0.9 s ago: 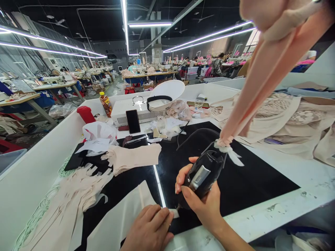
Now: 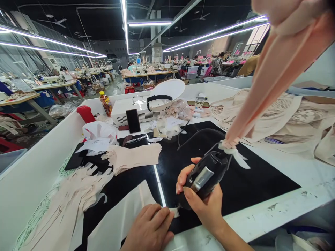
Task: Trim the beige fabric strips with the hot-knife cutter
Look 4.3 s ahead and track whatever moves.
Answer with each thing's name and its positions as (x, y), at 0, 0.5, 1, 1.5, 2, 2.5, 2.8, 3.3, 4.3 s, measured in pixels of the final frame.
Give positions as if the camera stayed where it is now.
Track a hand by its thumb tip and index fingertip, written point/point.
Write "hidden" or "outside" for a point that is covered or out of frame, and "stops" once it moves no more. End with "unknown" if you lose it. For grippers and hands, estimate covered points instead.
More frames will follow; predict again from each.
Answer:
black hot-knife cutter: (205, 176) (210, 182) (212, 182) (214, 182) (215, 184) (215, 183) (214, 183) (214, 183) (193, 173)
left hand: (175, 234)/(173, 213) (176, 233)/(174, 214) (163, 224)/(169, 216) (159, 218)/(165, 214) (158, 213)/(166, 210) (157, 208)/(164, 206) (165, 218)/(169, 208) (165, 217)/(170, 209) (166, 220)/(171, 210)
right hand: (181, 182)/(192, 164) (187, 189)/(197, 168) (188, 188)/(198, 168) (191, 188)/(199, 168) (191, 190)/(200, 169) (191, 192)/(199, 169) (192, 191)/(199, 169) (193, 192)/(199, 169) (170, 178)/(183, 161)

